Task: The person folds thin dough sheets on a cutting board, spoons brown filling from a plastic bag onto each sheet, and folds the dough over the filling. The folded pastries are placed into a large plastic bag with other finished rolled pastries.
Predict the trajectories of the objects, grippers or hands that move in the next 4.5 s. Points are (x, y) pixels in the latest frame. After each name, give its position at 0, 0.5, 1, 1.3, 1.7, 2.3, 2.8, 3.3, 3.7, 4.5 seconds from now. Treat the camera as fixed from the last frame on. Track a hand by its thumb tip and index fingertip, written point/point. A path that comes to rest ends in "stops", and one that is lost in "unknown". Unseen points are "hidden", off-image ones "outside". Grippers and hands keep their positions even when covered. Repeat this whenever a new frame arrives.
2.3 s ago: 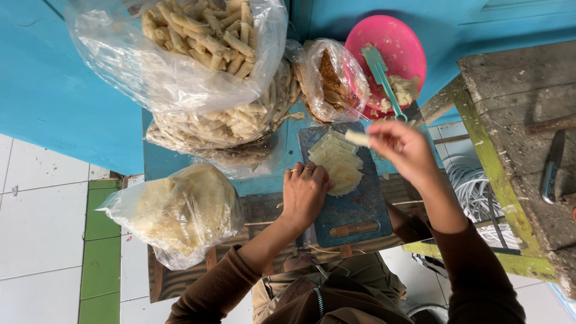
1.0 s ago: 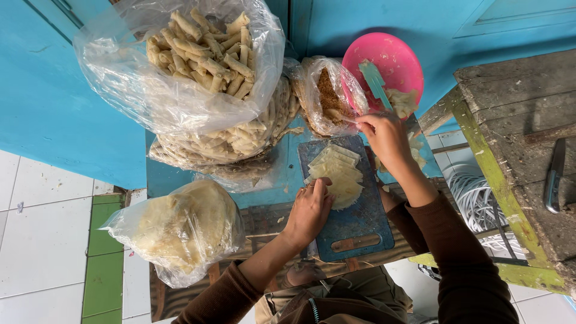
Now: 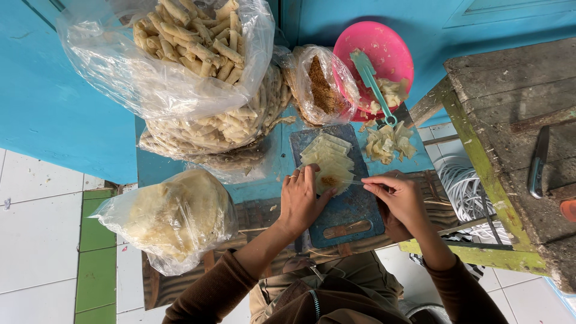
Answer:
small clear plastic spoon: (342, 182) (349, 153) (336, 108) stops
left hand: (334, 192)/(317, 170) (332, 197)/(315, 169) (326, 202)/(322, 183) (322, 189)/(322, 187) (323, 191)/(322, 189) (324, 194)/(324, 191) (324, 196)/(324, 193) (326, 183)/(324, 179) (325, 186)/(327, 179) (325, 186)/(320, 181)
right hand: (368, 187)/(366, 178) (379, 164)/(377, 160) (351, 169)/(355, 162) (345, 206)/(343, 198) (348, 189)/(351, 182) (340, 193)/(343, 185) (338, 188)/(336, 181) (338, 192)/(339, 181) (338, 184)/(340, 179) (336, 186)/(335, 178)

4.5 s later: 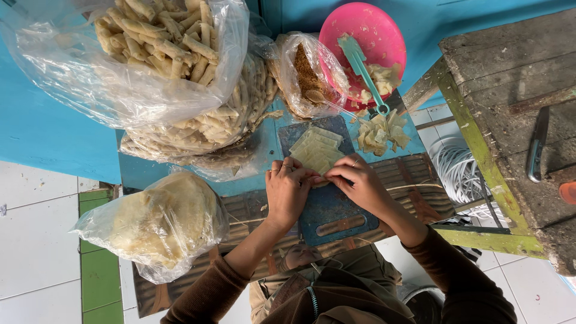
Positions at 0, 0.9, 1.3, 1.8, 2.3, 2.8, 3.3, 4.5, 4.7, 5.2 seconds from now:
small clear plastic spoon: (324, 100) (324, 100) (324, 100) (324, 100) (324, 100) (324, 100) hidden (325, 100) (329, 98) (335, 157)
thin dough wrapper: (320, 178) (320, 171) (320, 168) (322, 162) (330, 158) (336, 168) (206, 29) stops
left hand: (318, 180)/(314, 175) (313, 169)/(311, 166) (316, 167)/(312, 164) (316, 163)/(308, 159) (316, 170)/(306, 155) (335, 173)/(332, 158) (310, 165)/(304, 163) (313, 171)/(305, 167) (316, 174)/(305, 162) (327, 183)/(304, 157)
right hand: (329, 179)/(328, 172) (329, 175)/(329, 169) (330, 170)/(327, 165) (329, 162)/(329, 157) (346, 160)/(338, 151) (348, 167)/(340, 162) (239, 36)/(241, 16) (331, 103)/(330, 97) (334, 101)/(332, 94) (352, 163)/(348, 156)

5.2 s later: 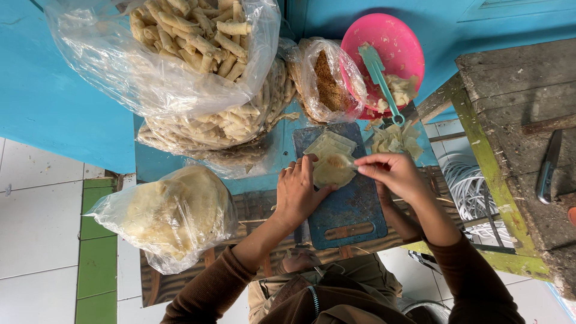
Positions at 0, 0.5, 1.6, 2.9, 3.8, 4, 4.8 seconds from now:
small clear plastic spoon: (345, 163) (340, 181) (343, 109) stops
thin dough wrapper: (333, 172) (333, 172) (332, 174) (334, 174) (348, 197) (349, 197) (347, 191)
left hand: (335, 188)/(315, 160) (334, 189)/(314, 159) (322, 178)/(309, 163) (324, 179)/(317, 163) (338, 216)/(338, 191) (336, 211)/(339, 203) (337, 198)/(340, 194)
right hand: (361, 171)/(357, 163) (361, 187)/(351, 180) (345, 179)/(355, 174) (349, 176)/(355, 159) (356, 198)/(363, 182) (358, 199)/(364, 183) (350, 199)/(353, 189)

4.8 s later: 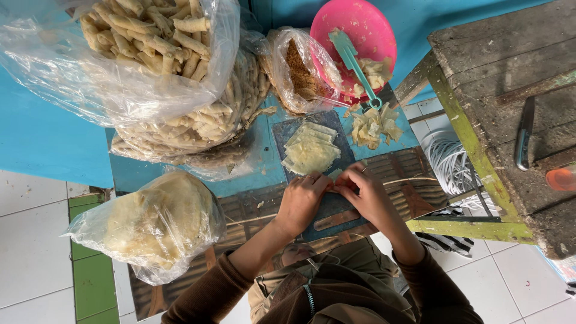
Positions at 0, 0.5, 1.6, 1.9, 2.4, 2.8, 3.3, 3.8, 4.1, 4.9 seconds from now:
small clear plastic spoon: (318, 97) (318, 97) (318, 97) (318, 97) (318, 97) (318, 97) (318, 97) (323, 91) (322, 98) (341, 164)
thin dough wrapper: (334, 181) (335, 178) (332, 170) (340, 162) hidden hidden hidden hidden hidden hidden
thin dough wrapper: hidden hidden hidden (317, 153) (317, 153) (312, 159) (328, 169) (327, 176) stops
left hand: (325, 188)/(328, 184) (332, 182)/(325, 180) (331, 167)/(320, 161) (305, 167)/(291, 158) (308, 162)/(300, 155) (310, 159)/(300, 147) (314, 161)/(302, 165) (319, 179)/(307, 172) (318, 175)/(310, 172) (329, 186)/(308, 165)
right hand: (338, 188)/(340, 178) (341, 184)/(342, 180) (346, 174)/(343, 166) (347, 163)/(342, 151) (248, 73)/(249, 64) (319, 156)/(318, 148) (341, 159)/(336, 145) (338, 93)/(339, 88) (334, 98)/(335, 94) (370, 172)/(365, 165)

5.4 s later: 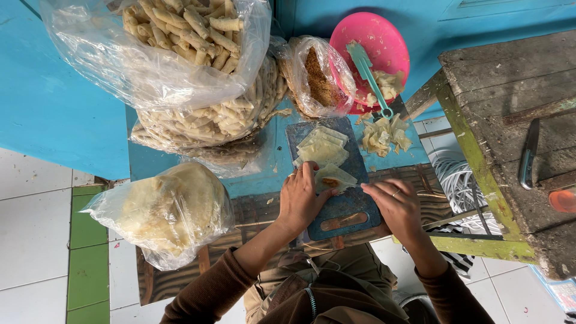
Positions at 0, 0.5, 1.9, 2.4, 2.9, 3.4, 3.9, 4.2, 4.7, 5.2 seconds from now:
small clear plastic spoon: (343, 184) (343, 183) (332, 100) stops
thin dough wrapper: (335, 179) (335, 179) (326, 181) (325, 177) (327, 178) (325, 180) (325, 186) (324, 184) (338, 182) (215, 20)
left hand: (335, 192)/(315, 168) (324, 194)/(313, 167) (317, 201)/(315, 176) (319, 184)/(316, 181) (319, 187)/(316, 183) (320, 185)/(315, 183) (319, 188)/(313, 183) (319, 185)/(314, 183) (306, 171)/(294, 165) (307, 168)/(299, 163)
right hand: (370, 193)/(366, 185) (368, 191)/(366, 182) (336, 185)/(342, 178) (326, 194)/(329, 187) (334, 188)/(337, 183) (335, 188)/(336, 182) (332, 191)/(336, 186) (333, 187)/(335, 183) (351, 184)/(339, 175) (261, 45)/(266, 34)

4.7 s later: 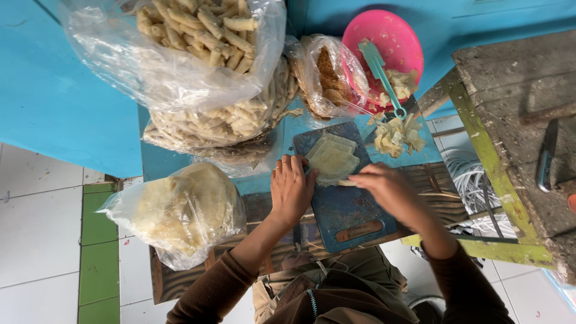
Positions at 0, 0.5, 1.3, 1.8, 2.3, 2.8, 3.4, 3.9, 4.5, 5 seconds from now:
small clear plastic spoon: (343, 101) (343, 101) (343, 101) (343, 101) (348, 94) (344, 99) (359, 166) (355, 195) (356, 195) (366, 148)
thin dough wrapper: (349, 183) (238, 21) hidden hidden hidden hidden hidden hidden hidden hidden
thin dough wrapper: (334, 163) (334, 163) (349, 153) (349, 191) stops
left hand: (316, 171)/(303, 165) (316, 168)/(308, 163) (310, 166)/(310, 162) (328, 178)/(315, 175) (333, 191)/(323, 188) (335, 196)/(324, 185) (342, 205)/(326, 183) (341, 204)/(325, 182) (338, 202)/(326, 182) (329, 200)/(327, 182)
right hand: (361, 184)/(349, 176) (275, 45)/(281, 34) (364, 149)/(360, 143) (352, 140)/(353, 129) (358, 100)/(361, 93) (353, 102)/(354, 96) (384, 178)/(380, 169) (385, 206)/(381, 198) (386, 205)/(382, 196) (391, 159)/(390, 151)

